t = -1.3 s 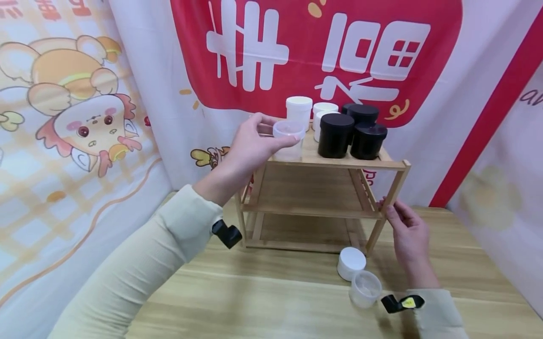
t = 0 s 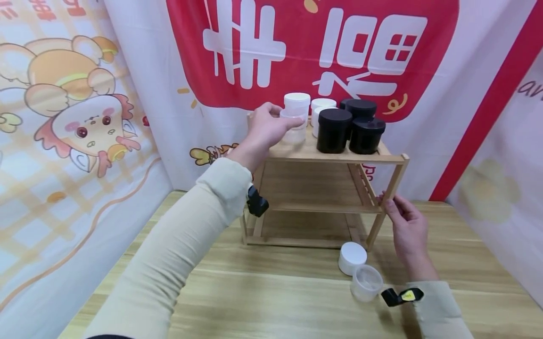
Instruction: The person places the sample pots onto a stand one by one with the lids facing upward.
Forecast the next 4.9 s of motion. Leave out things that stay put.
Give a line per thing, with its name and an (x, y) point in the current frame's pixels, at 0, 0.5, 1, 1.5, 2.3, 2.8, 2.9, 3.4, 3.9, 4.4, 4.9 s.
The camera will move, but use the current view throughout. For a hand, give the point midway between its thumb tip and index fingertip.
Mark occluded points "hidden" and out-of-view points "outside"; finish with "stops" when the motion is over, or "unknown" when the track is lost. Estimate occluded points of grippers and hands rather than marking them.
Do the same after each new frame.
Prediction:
left hand: (288, 116) (292, 115) (293, 116) (293, 117) (289, 122) (309, 173) (316, 186) (332, 227) (334, 244) (339, 252) (343, 254)

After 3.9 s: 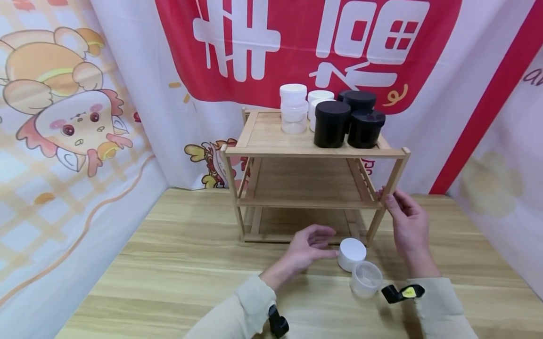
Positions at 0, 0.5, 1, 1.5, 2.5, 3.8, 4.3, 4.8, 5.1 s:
white plastic sample pot: (351, 254) (351, 254) (352, 254) (352, 254) (348, 254) (322, 258) (307, 243) (289, 230) (282, 226)
left hand: (332, 242) (338, 250) (341, 251) (346, 250) (342, 250) (316, 253) (301, 239) (282, 226) (275, 221)

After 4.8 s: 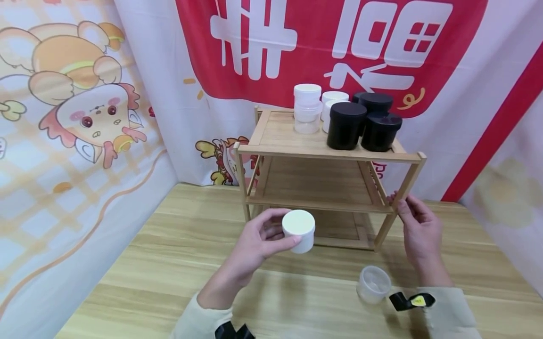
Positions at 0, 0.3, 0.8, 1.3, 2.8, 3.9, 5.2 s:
white plastic sample pot: (299, 231) (291, 225) (290, 225) (289, 226) (291, 151) (306, 122) (312, 125)
left hand: (291, 226) (285, 221) (283, 222) (283, 222) (286, 144) (301, 113) (305, 118)

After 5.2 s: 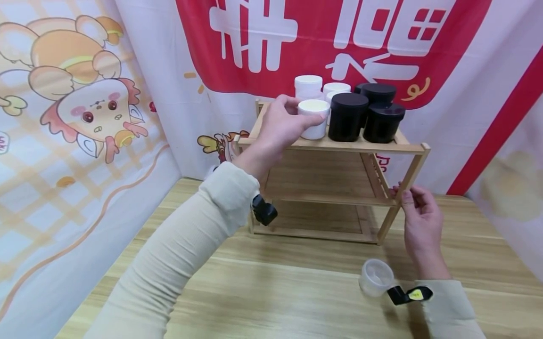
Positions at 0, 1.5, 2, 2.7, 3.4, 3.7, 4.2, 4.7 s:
translucent plastic sample pot: (376, 278) (376, 278) (376, 278) (377, 278) (377, 279) (377, 279) (373, 278) (346, 273)
left hand: (305, 111) (354, 257) (359, 271) (365, 277) (370, 277) (373, 277) (368, 277) (340, 272)

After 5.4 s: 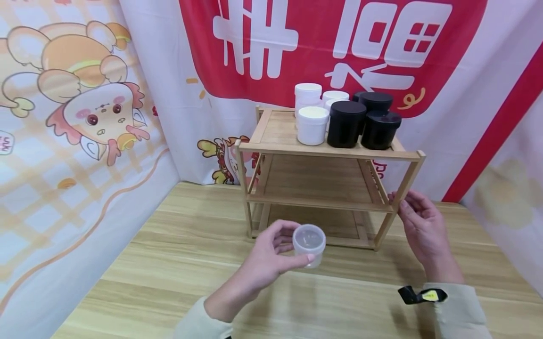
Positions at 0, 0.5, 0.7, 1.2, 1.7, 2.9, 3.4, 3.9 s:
translucent plastic sample pot: (309, 246) (291, 211) (286, 192) (282, 152) (273, 131) (281, 125) stops
left hand: (303, 243) (285, 208) (282, 189) (277, 144) (266, 122) (276, 117) stops

